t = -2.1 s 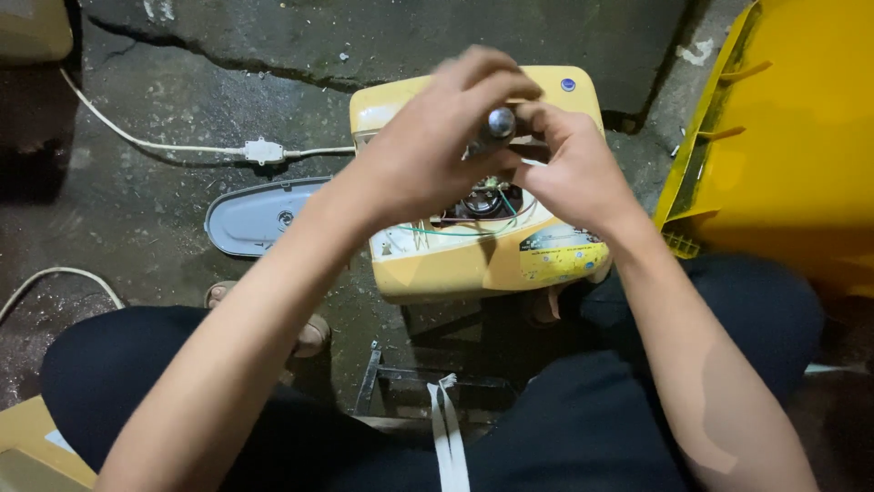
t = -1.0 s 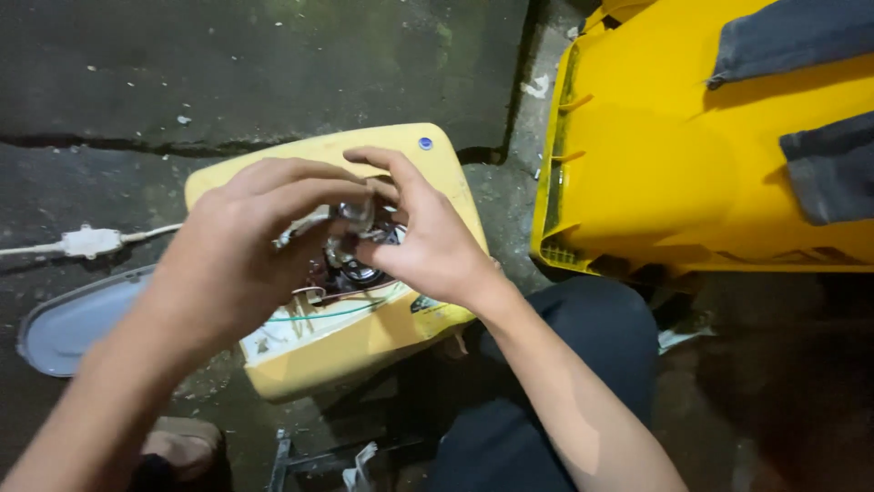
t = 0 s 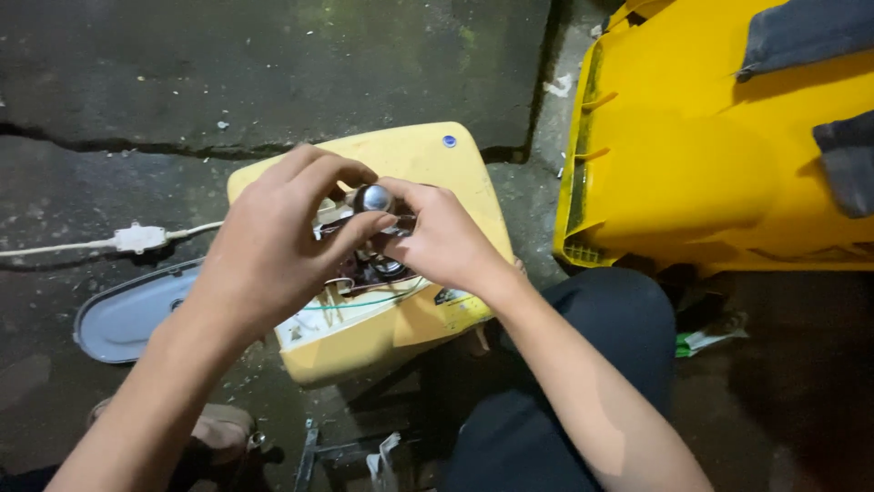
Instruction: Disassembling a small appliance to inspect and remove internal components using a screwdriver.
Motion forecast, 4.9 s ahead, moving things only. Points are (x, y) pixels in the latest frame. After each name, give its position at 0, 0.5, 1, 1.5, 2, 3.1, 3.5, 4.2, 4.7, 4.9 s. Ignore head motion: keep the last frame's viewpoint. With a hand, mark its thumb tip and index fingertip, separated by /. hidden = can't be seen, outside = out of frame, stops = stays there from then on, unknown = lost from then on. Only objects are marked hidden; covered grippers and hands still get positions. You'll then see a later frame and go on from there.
gray and blue screwdriver: (373, 204) (378, 205) (384, 195) (467, 151) (473, 149) (445, 155) (438, 161) (452, 149) (488, 122) (497, 121)
left hand: (379, 219)/(358, 182) (323, 201)/(322, 194) (337, 248)/(338, 232) (388, 285)/(398, 244) (383, 274)/(396, 248) (346, 256)/(360, 247) (332, 239)/(353, 237) (121, 293)/(142, 294) (327, 248)/(318, 220) (403, 238)/(402, 219)
right hand: (377, 244)/(363, 211) (365, 238)/(349, 205) (367, 228)/(352, 195) (449, 153)/(452, 139) (466, 136)/(465, 129) (442, 147)/(441, 135) (427, 160)/(429, 143) (452, 142)/(444, 130) (496, 109)/(496, 99) (511, 108)/(510, 99)

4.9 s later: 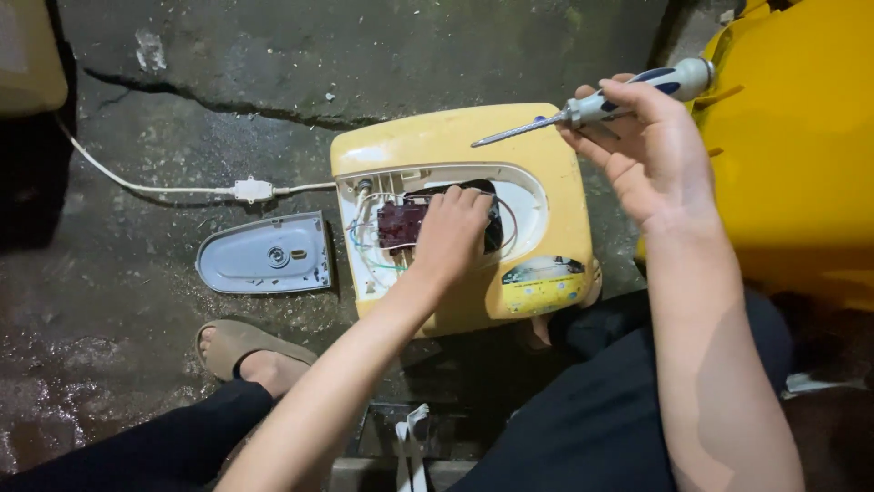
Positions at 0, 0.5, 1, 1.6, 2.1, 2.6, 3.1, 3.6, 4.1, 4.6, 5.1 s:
gray and blue screwdriver: (601, 105) (603, 110) (582, 125) (535, 137) (530, 144) (535, 148) (533, 142) (534, 137) (535, 140) (524, 146) (512, 155)
maroon switch block: (402, 225) (402, 225) (402, 225) (402, 225) (412, 226) (420, 230) (405, 224) (399, 228) (404, 234) (409, 230) (400, 230)
left hand: (482, 220)/(484, 202) (487, 206)/(482, 193) (268, 251)/(275, 260) (312, 215)/(298, 208) (404, 251)/(402, 201) (405, 253)/(401, 206) (397, 250)/(390, 199) (396, 252)/(386, 205) (401, 260)/(387, 213) (409, 254)/(394, 209) (376, 231)/(371, 195)
right hand: (619, 91)/(618, 82) (615, 99)/(616, 88) (582, 120)/(584, 104) (511, 140)/(534, 123) (502, 157)/(521, 131) (508, 156)/(524, 133) (503, 156)/(517, 130) (509, 139)/(524, 117) (507, 141)/(524, 121) (495, 151)/(511, 130) (486, 169)/(501, 154)

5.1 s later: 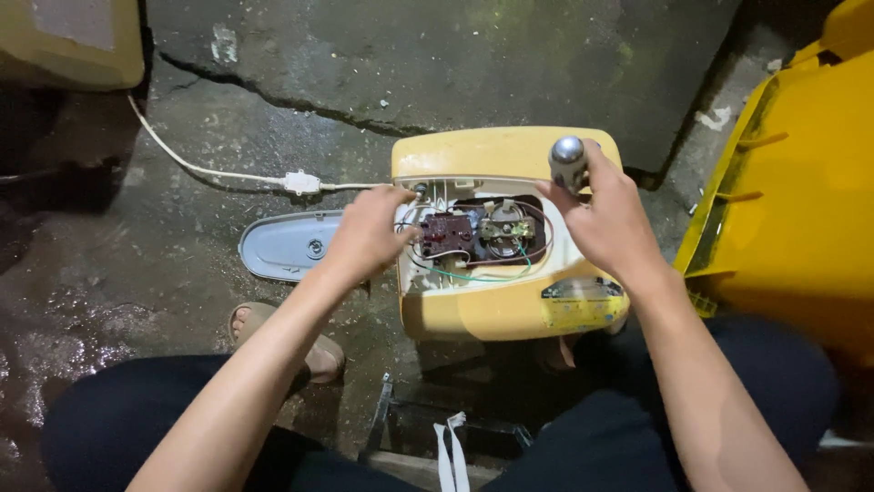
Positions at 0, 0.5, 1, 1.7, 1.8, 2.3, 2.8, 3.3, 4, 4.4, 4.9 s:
gray and blue screwdriver: (568, 169) (556, 174) (544, 198) (556, 182) (553, 183) (551, 182) (580, 211) (561, 238) stops
maroon switch block: (445, 234) (445, 234) (445, 234) (445, 234) (445, 234) (445, 234) (459, 233) (460, 231) (457, 217) (420, 156) (456, 204)
brown and white wires with connectors: (550, 230) (550, 230) (550, 230) (550, 230) (550, 230) (550, 230) (550, 230) (550, 230) (539, 153) (531, 97) (559, 150)
left hand: (416, 230)/(414, 195) (414, 214)/(409, 218) (401, 219)/(409, 217) (407, 214)/(412, 212) (405, 216)/(408, 215) (393, 197)/(391, 187) (440, 230)/(438, 211) (437, 271)/(441, 211) (421, 241)/(445, 181) (409, 200)/(395, 127) (472, 245)/(435, 183)
right hand: (540, 181)/(556, 168) (529, 188)/(543, 163) (532, 209)/(534, 181) (539, 200)/(543, 175) (540, 198)/(543, 173) (533, 194)/(549, 164) (556, 208)/(591, 197) (549, 236)/(577, 208) (508, 230)/(511, 207) (518, 174)/(517, 157) (489, 206)/(481, 235)

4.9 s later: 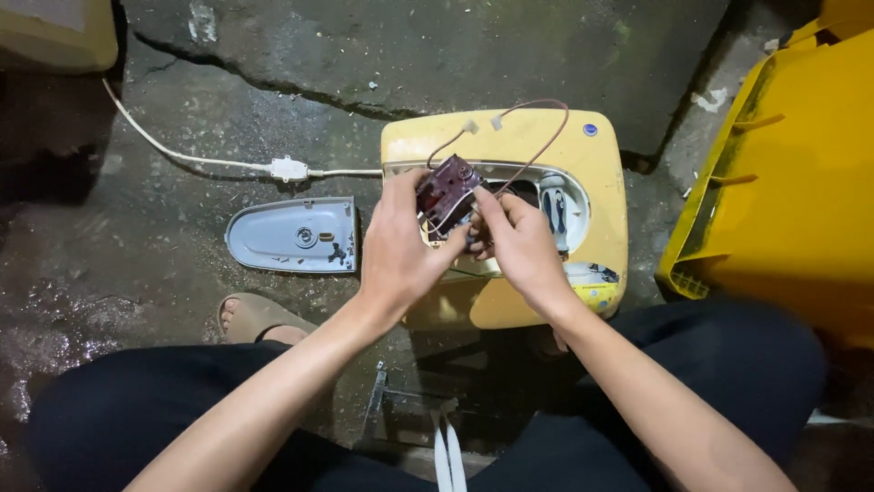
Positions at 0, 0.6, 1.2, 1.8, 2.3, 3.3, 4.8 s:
maroon switch block: (448, 191) (460, 215) (451, 219) (444, 219) (439, 231) (457, 227) (466, 204)
brown and white wires with connectors: (553, 134) (520, 121) (495, 129) (514, 136) (499, 143) (503, 132) (483, 118)
left hand: (465, 234)/(426, 171) (476, 207)/(470, 205) (465, 195)/(457, 212) (454, 196)/(449, 210) (454, 210)/(448, 226) (477, 213)/(464, 226) (442, 197)/(452, 210)
right hand: (482, 193)/(473, 223) (496, 189)/(489, 214) (489, 190)/(492, 228) (491, 195)/(480, 239) (478, 206)/(488, 244) (505, 192)/(474, 231) (497, 181)/(475, 214)

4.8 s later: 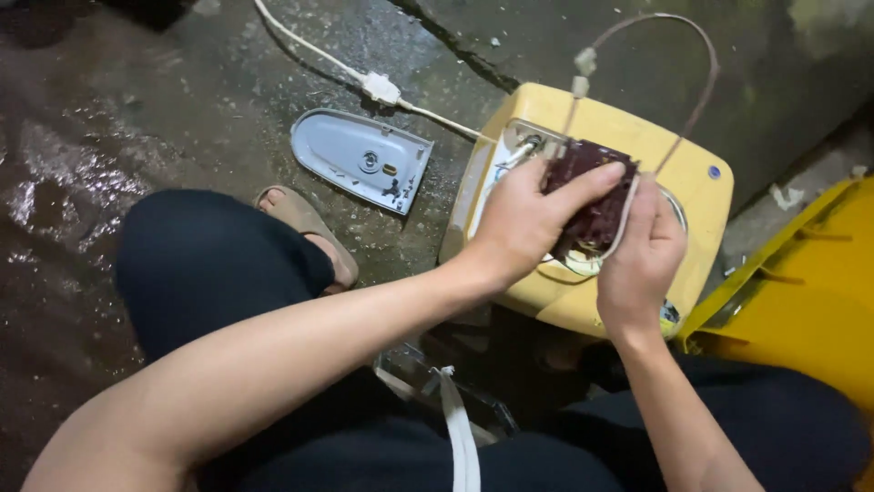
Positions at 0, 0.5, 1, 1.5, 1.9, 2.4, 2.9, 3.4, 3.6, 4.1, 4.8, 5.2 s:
maroon switch block: (590, 195) (626, 193) (628, 194) (592, 191) (572, 199) (576, 196) (571, 188) (513, 138) (543, 143) (572, 153) (603, 214) (613, 219)
brown and white wires with connectors: (696, 112) (736, 105) (753, 103) (718, 115) (692, 125) (682, 116) (677, 113) (643, 141) (667, 150) (716, 160) (625, 152) (583, 187)
left hand: (625, 177)/(599, 195) (643, 186)/(619, 196) (645, 187)/(622, 187) (638, 175)/(613, 176) (607, 176)/(584, 191) (610, 181)/(588, 191) (595, 161)/(574, 179) (523, 96)/(508, 117) (561, 106)/(548, 130) (592, 119)/(570, 143) (621, 208)/(604, 205) (594, 167)/(591, 180)
right hand: (652, 184)/(606, 208) (690, 186)/(644, 185) (690, 184)/(642, 194) (660, 178)/(604, 208) (637, 183)/(590, 218) (638, 181)/(620, 234) (631, 176)/(612, 229) (621, 212)/(599, 259) (636, 213)/(604, 239) (675, 212)/(637, 243) (682, 209)/(637, 199) (649, 201)/(630, 212)

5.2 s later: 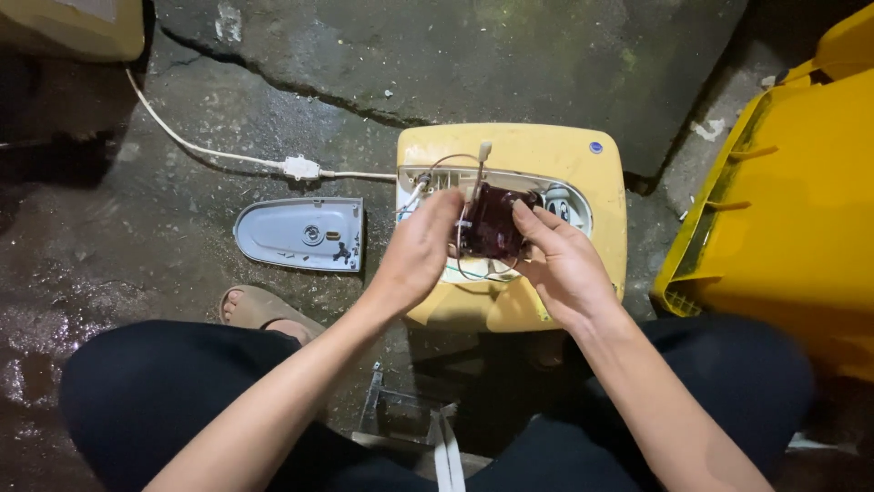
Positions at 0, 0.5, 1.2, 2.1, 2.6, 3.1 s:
brown and white wires with connectors: (462, 205) (465, 198) (453, 218) (479, 220) (466, 213) (450, 212)
left hand: (457, 188)/(473, 194) (466, 201)/(466, 231) (451, 184)/(453, 222) (481, 195)/(475, 230) (467, 185)/(466, 226) (445, 179)/(459, 211)
right hand: (516, 200)/(511, 212) (510, 203)/(499, 199) (489, 207)/(485, 205) (492, 219)/(489, 213) (501, 211)/(492, 203) (478, 206)/(475, 201)

